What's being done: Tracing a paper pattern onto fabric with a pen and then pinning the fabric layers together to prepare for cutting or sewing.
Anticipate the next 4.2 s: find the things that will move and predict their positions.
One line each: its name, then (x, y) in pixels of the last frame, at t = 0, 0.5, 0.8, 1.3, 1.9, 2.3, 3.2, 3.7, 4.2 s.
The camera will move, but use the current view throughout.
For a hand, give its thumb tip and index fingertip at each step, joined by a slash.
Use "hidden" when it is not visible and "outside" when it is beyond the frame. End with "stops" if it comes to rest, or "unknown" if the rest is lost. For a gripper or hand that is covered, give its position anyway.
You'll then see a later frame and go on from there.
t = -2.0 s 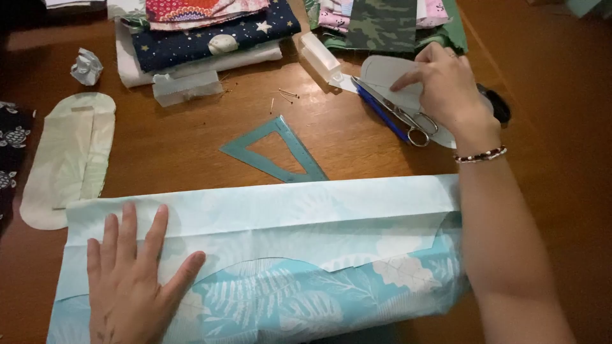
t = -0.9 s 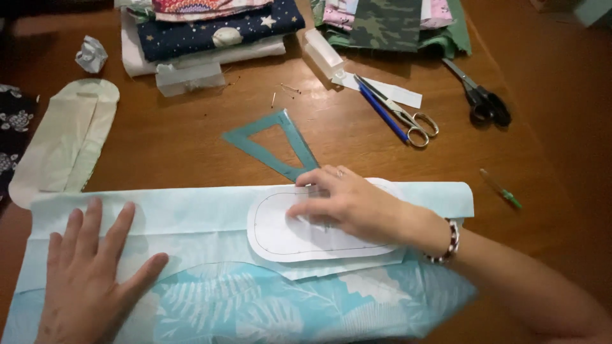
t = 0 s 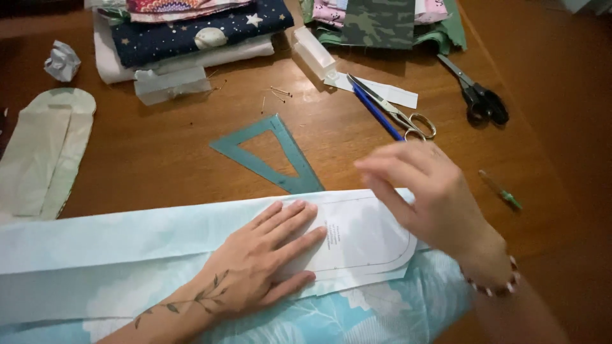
white oval paper pattern: (337, 237) (348, 236) (335, 239) (334, 232) (332, 228) (333, 231) (333, 232) (338, 235) (389, 201)
left hand: (313, 278)/(327, 231) (311, 275)/(325, 228) (300, 290)/(319, 241) (370, 318)/(346, 241) (373, 328)/(345, 237) (371, 328)/(347, 238) (370, 328)/(346, 239) (352, 330)/(335, 262) (196, 308)/(145, 255)
right hand: (367, 175)/(360, 169) (377, 235)/(364, 201) (386, 230)/(375, 200) (351, 263)/(343, 235) (346, 270)/(345, 229) (345, 272)/(347, 229) (346, 272)/(346, 229) (351, 273)/(351, 233) (398, 234)/(403, 219)

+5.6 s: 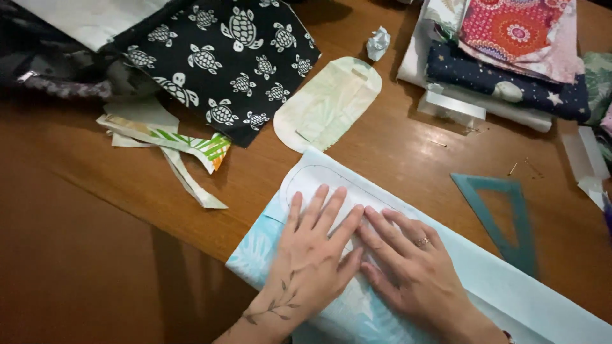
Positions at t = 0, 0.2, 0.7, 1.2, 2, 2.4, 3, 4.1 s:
white oval paper pattern: (349, 212) (355, 211) (374, 224) (384, 231) (386, 231) (387, 231) (389, 233) (391, 235)
left hand: (362, 245)/(361, 206) (373, 254)/(370, 205) (392, 272)/(382, 216) (383, 254)/(387, 215) (409, 247)/(394, 200) (411, 268)/(398, 200) (408, 275)/(403, 203) (406, 251)/(408, 202)
right hand: (363, 262)/(357, 222) (371, 266)/(363, 224) (398, 285)/(391, 244) (429, 274)/(421, 245) (428, 275)/(421, 244) (438, 263)/(433, 230) (415, 305)/(413, 239) (420, 339)/(412, 262)

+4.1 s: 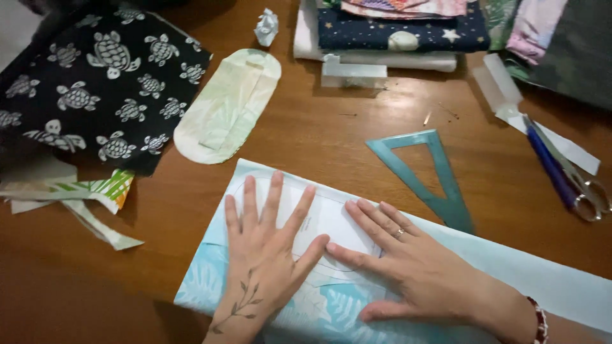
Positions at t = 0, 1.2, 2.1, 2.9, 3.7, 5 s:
white oval paper pattern: (304, 225) (302, 228) (304, 224) (299, 227) (287, 223) (283, 219)
blue ballpoint pen: (551, 167) (513, 104) (296, 154) (298, 157) (257, 154) (415, 260)
left hand: (324, 236)/(311, 187) (330, 246)/(304, 188) (280, 231)/(285, 200) (280, 231)/(284, 200) (334, 252)/(298, 191) (307, 243)/(298, 192)
right hand: (357, 318)/(325, 247) (514, 145)/(518, 125) (308, 149)/(303, 154) (307, 152)/(302, 157) (261, 168)/(266, 159) (383, 298)/(374, 264)

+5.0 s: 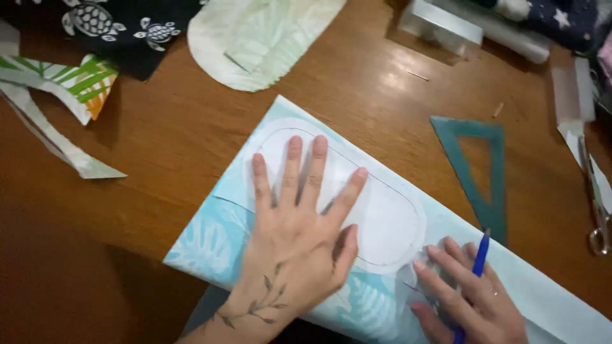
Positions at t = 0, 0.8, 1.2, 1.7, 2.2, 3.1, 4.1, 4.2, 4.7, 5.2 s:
white oval paper pattern: (333, 196) (344, 203) (315, 181) (306, 170) (301, 170) (299, 162) (305, 168) (304, 168) (298, 167) (323, 183)
blue ballpoint pen: (475, 277) (462, 245) (318, 106) (316, 133) (313, 139) (302, 148) (299, 149) (299, 150) (292, 148) (322, 102)
left hand: (356, 232)/(364, 168) (366, 232)/(375, 175) (362, 236)/(355, 171) (357, 219)/(348, 159) (351, 209)/(342, 154) (352, 205)/(343, 153) (368, 228)/(345, 154) (369, 228)/(342, 150) (361, 219)/(330, 145) (365, 239)/(357, 177)
right hand: (413, 301)/(417, 266) (567, 284)/(414, 214) (292, 110)/(294, 107) (282, 138)/(293, 134) (282, 143)/(292, 138) (271, 162)/(278, 160) (269, 166)/(277, 164) (270, 169)/(278, 168) (258, 169)/(270, 174) (294, 111)/(307, 101)

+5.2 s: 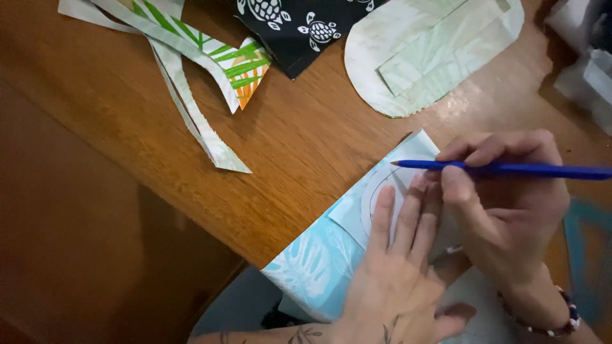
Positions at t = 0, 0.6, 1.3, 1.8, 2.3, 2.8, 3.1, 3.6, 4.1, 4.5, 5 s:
white oval paper pattern: (430, 234) (434, 241) (443, 242) (446, 244) (447, 245) (450, 247) (452, 245) (455, 250) stops
blue ballpoint pen: (502, 169) (505, 173) (527, 162) (537, 161) (547, 160) (558, 165) (564, 172) (576, 189) (588, 213) (596, 231) (607, 246)
left hand: (473, 314)/(478, 243) (473, 316)/(482, 229) (475, 317)/(467, 221) (479, 315)/(467, 201) (482, 316)/(466, 208) (482, 318)/(469, 208) (479, 319)/(468, 202) (481, 316)/(472, 209) (483, 316)/(489, 220) (484, 318)/(501, 223) (487, 324)/(520, 237)
right hand: (453, 164)/(482, 162) (439, 167)/(469, 165) (467, 156)/(496, 156) (472, 154)/(503, 154) (479, 156)/(512, 158) (485, 161)/(513, 161) (491, 168)/(517, 169) (502, 185)/(527, 188) (517, 207)/(540, 207) (526, 225)/(549, 227) (537, 241)/(560, 240)

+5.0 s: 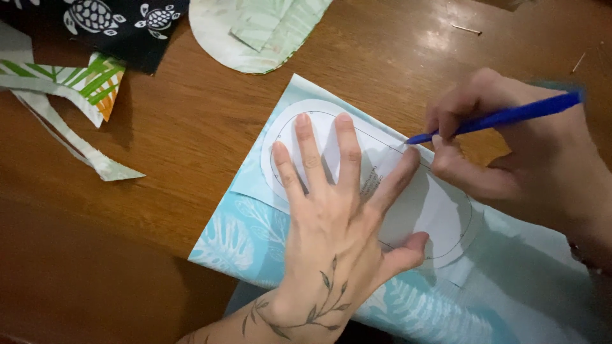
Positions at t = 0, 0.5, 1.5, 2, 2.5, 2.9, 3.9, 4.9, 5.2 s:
blue ballpoint pen: (493, 119) (534, 112) (558, 151) (520, 150) (537, 152) (538, 157) (559, 170) (581, 209) (588, 223)
left hand: (428, 243)/(417, 145) (430, 246)/(426, 149) (432, 244)/(442, 174) (434, 246)/(445, 173) (434, 245)/(447, 174) (435, 244)/(451, 174) (452, 248)/(469, 179) (457, 248)/(475, 186) (460, 249)/(474, 186)
right hand: (432, 142)/(448, 132) (457, 136)/(484, 122) (480, 159)/(508, 150) (455, 162)/(479, 152) (469, 168)/(489, 158) (474, 176)/(489, 163) (497, 186)/(504, 178) (522, 221)/(527, 214) (524, 231)/(527, 226)

